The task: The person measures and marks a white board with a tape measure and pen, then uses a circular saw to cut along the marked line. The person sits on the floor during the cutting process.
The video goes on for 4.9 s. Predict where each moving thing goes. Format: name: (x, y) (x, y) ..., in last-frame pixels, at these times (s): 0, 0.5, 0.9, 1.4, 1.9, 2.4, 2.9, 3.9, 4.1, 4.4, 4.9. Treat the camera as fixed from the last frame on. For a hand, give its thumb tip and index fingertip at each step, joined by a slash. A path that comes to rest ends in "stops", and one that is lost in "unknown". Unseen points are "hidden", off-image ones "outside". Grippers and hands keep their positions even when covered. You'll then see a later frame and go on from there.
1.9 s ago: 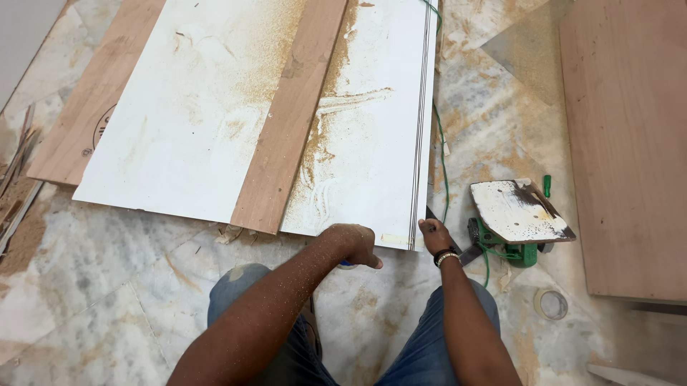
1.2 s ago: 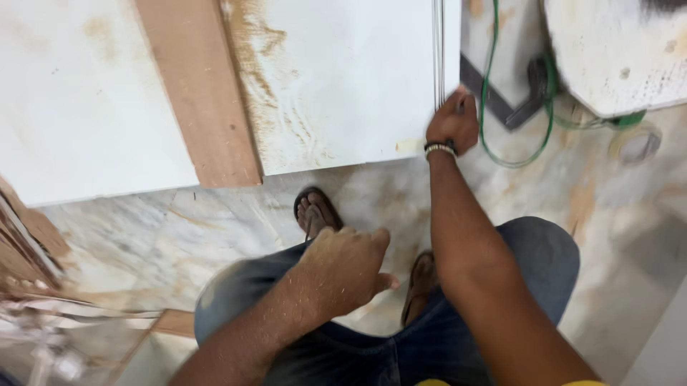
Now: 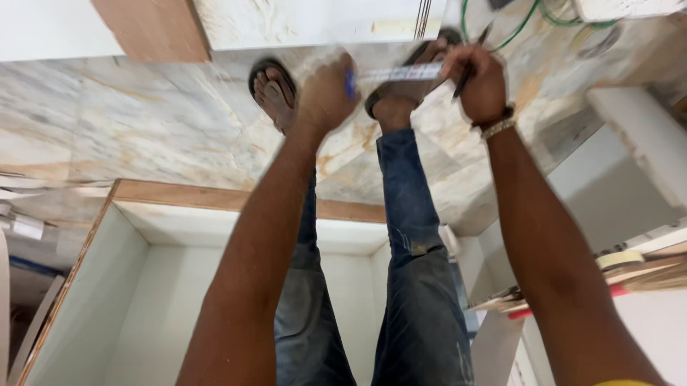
blue and white tape measure: (351, 81) (282, 40) (284, 50) outside hidden hidden hidden hidden hidden hidden hidden
black pen: (471, 62) (454, 41) (457, 47) outside hidden hidden hidden hidden hidden hidden hidden
left hand: (357, 91)/(347, 69) (292, 37)/(282, 28) (293, 52)/(284, 46) (364, 358)/(354, 352) unknown
right hand: (456, 63)/(453, 63) (440, 27)/(457, 27) (439, 35)/(452, 34) (673, 344)/(671, 326) unknown

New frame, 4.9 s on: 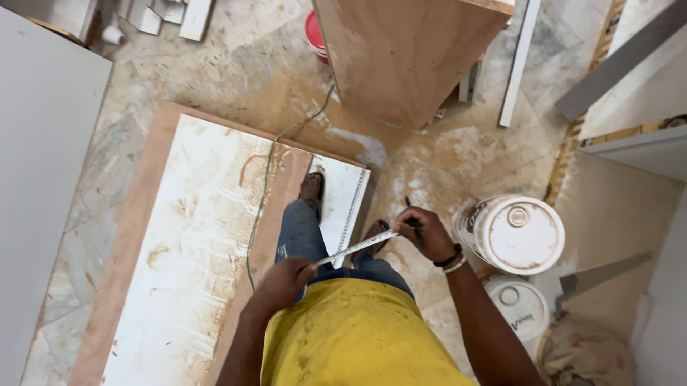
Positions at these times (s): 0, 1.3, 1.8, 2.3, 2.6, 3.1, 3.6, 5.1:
blue and white tape measure: (303, 287) (340, 179) (369, 165) (361, 164) (343, 170) (333, 168) stops
black pen: (414, 222) (394, 173) (393, 174) (392, 175) (392, 176) (380, 181) (379, 183) (354, 174)
left hand: (317, 267)/(309, 278) (341, 175)/(338, 180) (365, 158)/(362, 159) (358, 163)/(354, 162) (354, 166)/(354, 162) (334, 167)/(331, 163) stops
right hand: (395, 227)/(399, 225) (385, 175)/(389, 176) (418, 201)/(421, 204) (393, 182)/(397, 183) (385, 176)/(386, 177) (374, 177)/(376, 176) (374, 177)/(376, 180) (349, 172)/(349, 168)

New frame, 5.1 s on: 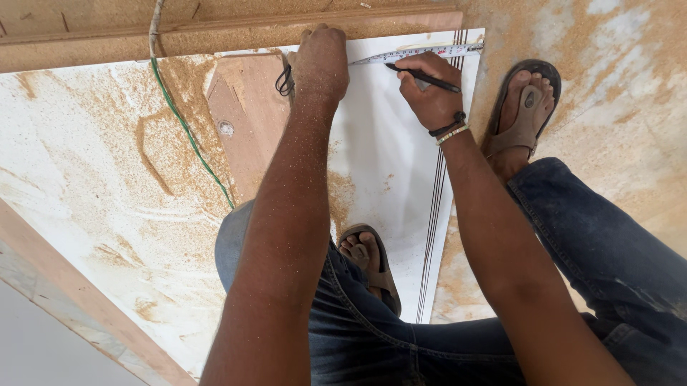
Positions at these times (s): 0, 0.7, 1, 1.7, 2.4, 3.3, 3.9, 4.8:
blue and white tape measure: (350, 64) (349, 64) (349, 64) (350, 63) (349, 58) (348, 63) (449, 226) hidden
black pen: (423, 77) (422, 77) (423, 77) (423, 76) (531, 63) (485, 73) outside hidden
left hand: (332, 65)/(337, 47) (333, 69)/(336, 49) (332, 68)/(335, 49) (334, 69)/(336, 48) (331, 61)/(337, 43) (336, 65)/(337, 50) (421, 171)/(453, 180) unknown
right hand: (403, 74)/(401, 64) (402, 75)/(399, 66) (402, 73)/(400, 65) (403, 73)/(401, 65) (523, 34)/(522, 23) (485, 54)/(485, 54) outside unknown

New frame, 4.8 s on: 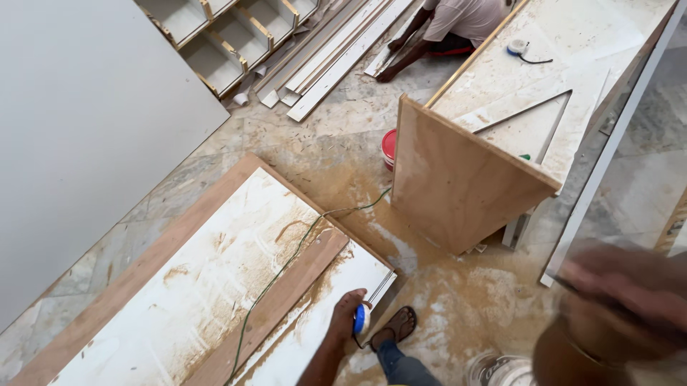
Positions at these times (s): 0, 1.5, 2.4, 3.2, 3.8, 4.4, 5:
blue and white tape measure: (361, 318) outside outside outside outside outside outside
left hand: (360, 293)/(366, 292) outside outside outside outside outside outside
right hand: (534, 234)/(543, 214) outside outside outside outside unknown

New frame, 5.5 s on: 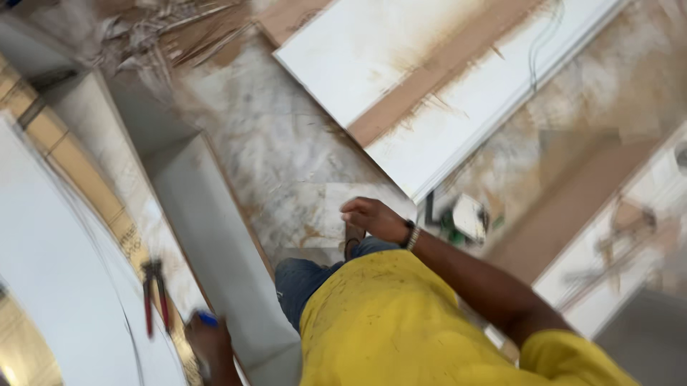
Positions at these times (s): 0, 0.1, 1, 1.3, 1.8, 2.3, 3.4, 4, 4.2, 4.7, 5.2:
left hand: (225, 312)/(194, 307) (227, 310)/(199, 301) (265, 210)/(256, 201) (322, 196)/(314, 190) (355, 142)/(344, 137) (352, 139)/(344, 126) (376, 139)/(369, 122) (371, 156)/(369, 145) (376, 155)/(374, 143) (376, 141)/(363, 123) (371, 126)/(346, 124)
right hand: (347, 217)/(343, 214) (343, 208)/(342, 205) (410, 235)/(405, 229) (455, 240)/(446, 236) (465, 192)/(460, 192) (406, 205)/(411, 212) (432, 179)/(438, 191) (399, 184)/(419, 184) (395, 186)/(418, 182) (394, 187)/(418, 182) (398, 176)/(413, 180)

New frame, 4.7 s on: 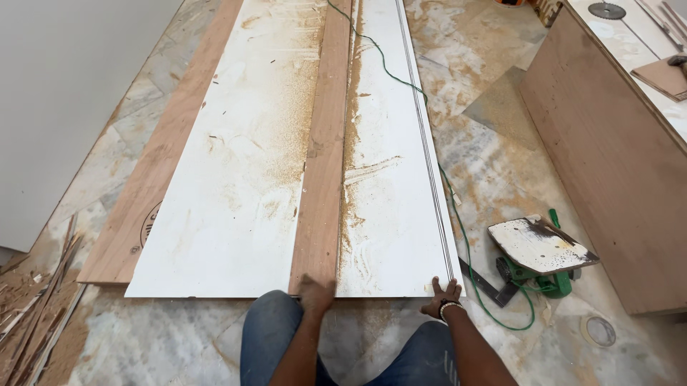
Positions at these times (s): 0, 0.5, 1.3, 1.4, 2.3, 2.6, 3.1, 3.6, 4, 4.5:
long narrow plywood strip: (326, 145) (326, 145) (326, 145) (326, 145) (326, 145) (329, 153) (340, 161) (377, 167) (376, 176) (379, 180)
left hand: (337, 277)/(301, 272) (314, 266)/(284, 292) (337, 260)/(296, 252) (330, 259)/(287, 258) (322, 261)/(293, 257) (319, 260)/(289, 263) (326, 256)/(312, 269) (382, 266)/(362, 263) (381, 266)/(361, 263) (384, 276)/(366, 274)
right hand: (416, 309)/(435, 272) (406, 291)/(427, 277) (416, 256)/(434, 244) (423, 253)/(446, 244) (419, 263)/(443, 253) (406, 263)/(413, 259) (353, 264)/(353, 276) (398, 258)/(392, 266) (399, 254)/(393, 264) (403, 269)/(396, 276)

